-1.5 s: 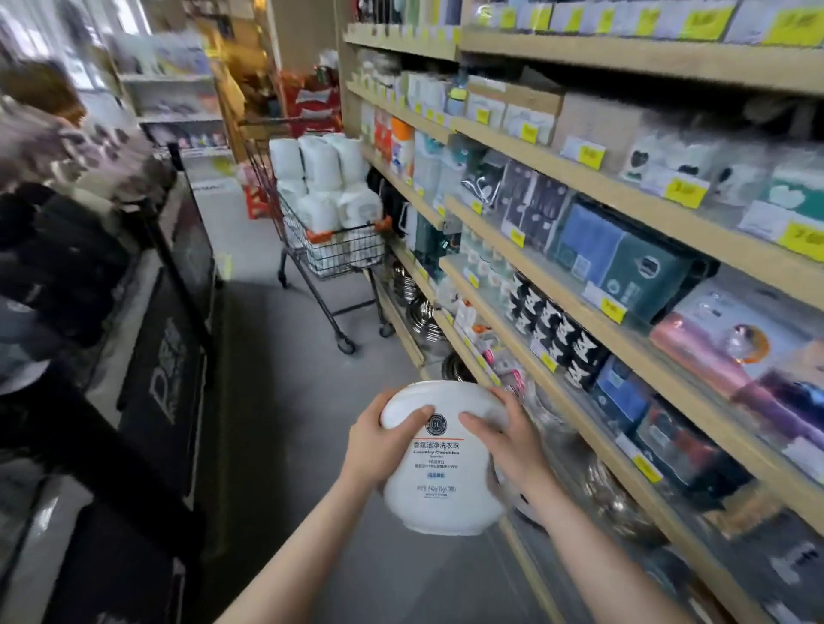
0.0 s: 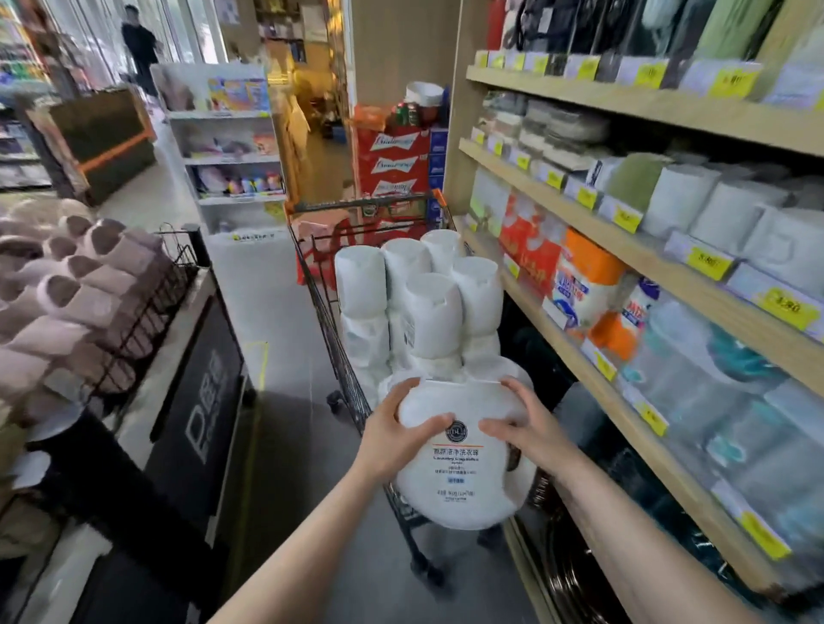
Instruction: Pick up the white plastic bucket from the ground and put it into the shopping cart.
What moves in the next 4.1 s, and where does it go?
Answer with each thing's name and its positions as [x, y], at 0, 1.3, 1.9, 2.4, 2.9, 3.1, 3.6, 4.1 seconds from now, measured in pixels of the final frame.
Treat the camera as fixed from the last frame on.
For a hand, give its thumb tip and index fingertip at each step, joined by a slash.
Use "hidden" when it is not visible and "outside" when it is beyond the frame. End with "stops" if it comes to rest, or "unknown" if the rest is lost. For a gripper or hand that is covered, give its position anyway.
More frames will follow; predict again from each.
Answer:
white plastic laundry capsule bucket: [461, 453] [508, 320] [492, 327] [492, 327] hidden hidden hidden hidden
left hand: [452, 416]/[424, 380] [507, 329]/[472, 293] [534, 291]/[534, 272] [650, 496]/[669, 487] unknown
right hand: [476, 425]/[491, 379] [520, 334]/[516, 292] [560, 316]/[562, 302] [701, 574]/[721, 562] unknown

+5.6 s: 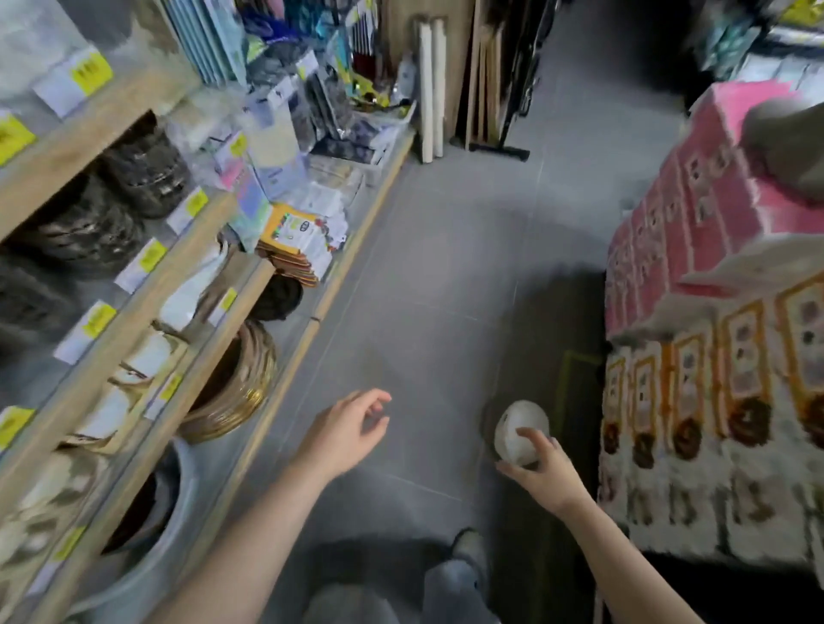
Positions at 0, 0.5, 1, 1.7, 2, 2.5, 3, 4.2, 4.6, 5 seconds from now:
white plastic laundry capsule bucket: [521, 431] [522, 430] [483, 428] [473, 431] [479, 413] [416, 436] outside hidden hidden hidden
left hand: [385, 417]/[388, 400] [457, 425]/[461, 413] [462, 442]/[470, 408] [467, 441]/[474, 396] [485, 408]/[469, 353] [396, 416]/[338, 389] outside unknown
right hand: [496, 461]/[515, 428] [499, 435]/[528, 413] [494, 450]/[488, 415] [483, 439]/[490, 402] [502, 389]/[501, 355] [428, 377]/[412, 343] outside unknown

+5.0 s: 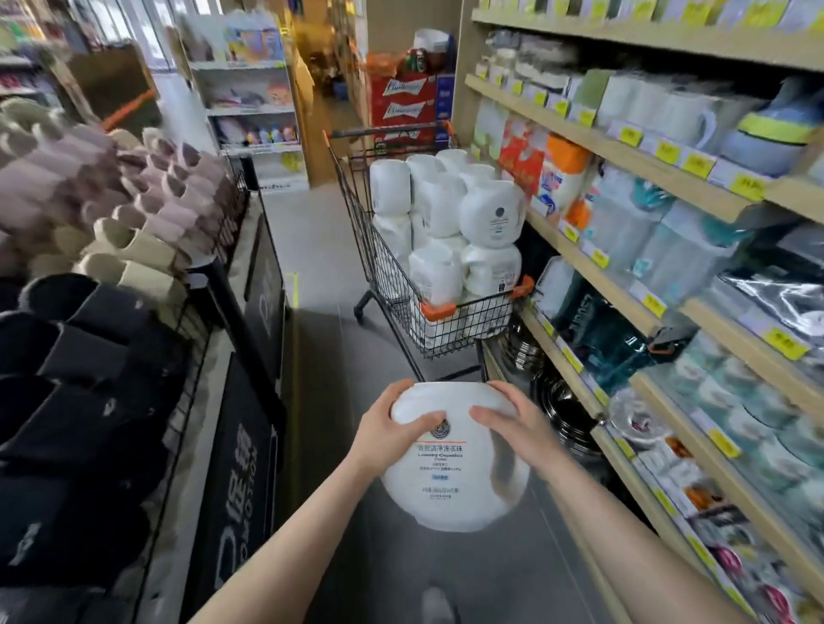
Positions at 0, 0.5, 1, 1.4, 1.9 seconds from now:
white plastic laundry capsule bucket: [453, 455] [424, 272] [432, 195] [435, 209] [426, 202]
left hand: [441, 413]/[419, 382] [416, 251]/[406, 234] [424, 198]/[434, 175] [422, 214]/[439, 193] [420, 188]/[436, 184]
right hand: [469, 410]/[477, 383] [432, 250]/[440, 237] [429, 195]/[455, 177] [428, 218]/[458, 197] [423, 207]/[456, 189]

